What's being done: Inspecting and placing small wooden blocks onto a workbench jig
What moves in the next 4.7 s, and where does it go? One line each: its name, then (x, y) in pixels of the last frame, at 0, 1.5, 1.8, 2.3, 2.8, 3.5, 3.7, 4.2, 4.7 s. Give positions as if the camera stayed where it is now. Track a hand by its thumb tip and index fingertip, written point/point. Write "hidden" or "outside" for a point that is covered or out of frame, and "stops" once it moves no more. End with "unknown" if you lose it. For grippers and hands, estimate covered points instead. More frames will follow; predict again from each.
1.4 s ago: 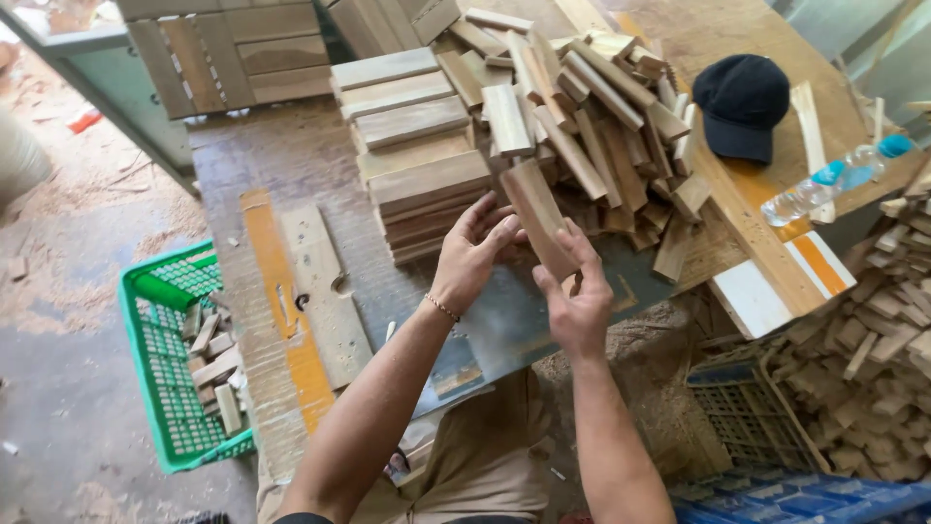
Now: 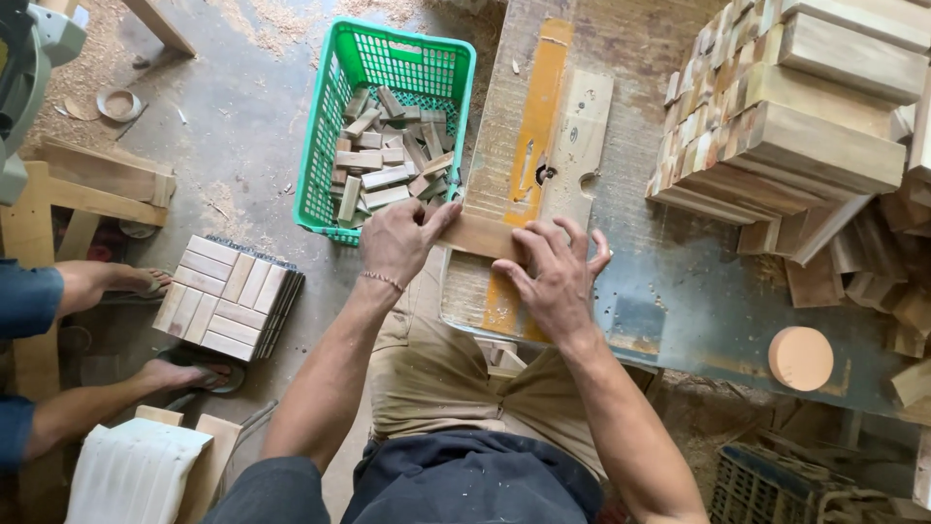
small rectangular wooden block: (480, 236) (512, 124) (488, 120) (464, 259) (498, 215) (516, 143) (516, 119) (478, 227) (420, 279)
left hand: (454, 204)/(425, 233) (494, 134)/(496, 110) (490, 155)/(481, 133) (454, 258)/(423, 213) (488, 224)/(487, 198) (497, 151)/(499, 132) (505, 144)/(503, 107) (412, 195)/(444, 197) (359, 285)/(359, 245)
right hand: (494, 260)/(511, 230) (516, 138)/(536, 114) (523, 169)/(538, 136) (488, 288)/(504, 252) (509, 231)/(521, 196) (517, 163)/(531, 130) (524, 136)/(537, 105) (531, 237)/(533, 206) (469, 275)/(481, 261)

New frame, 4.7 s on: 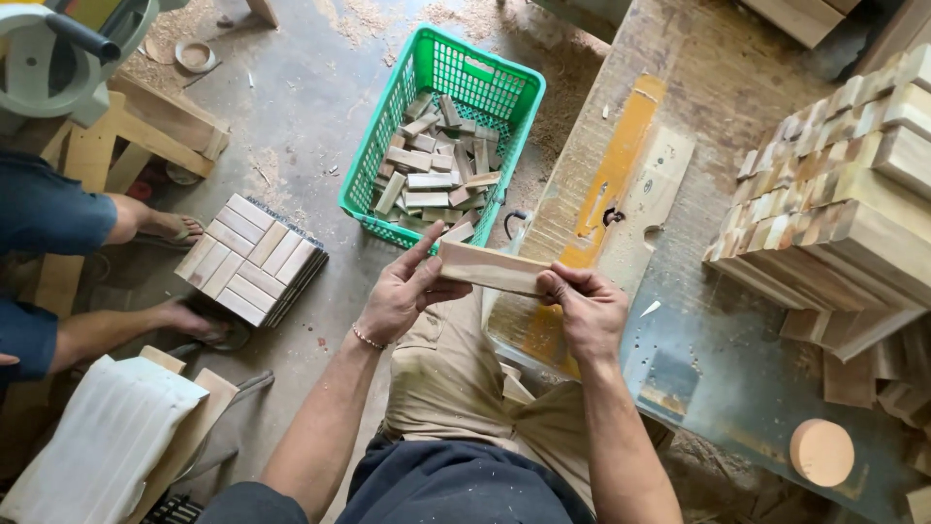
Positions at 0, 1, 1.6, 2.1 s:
left hand: (436, 262)/(440, 223) (454, 305)/(435, 259) (489, 198)/(466, 168) (858, 317)/(876, 222)
right hand: (545, 276)/(557, 265) (528, 259)/(538, 235) (690, 319)/(717, 296) outside

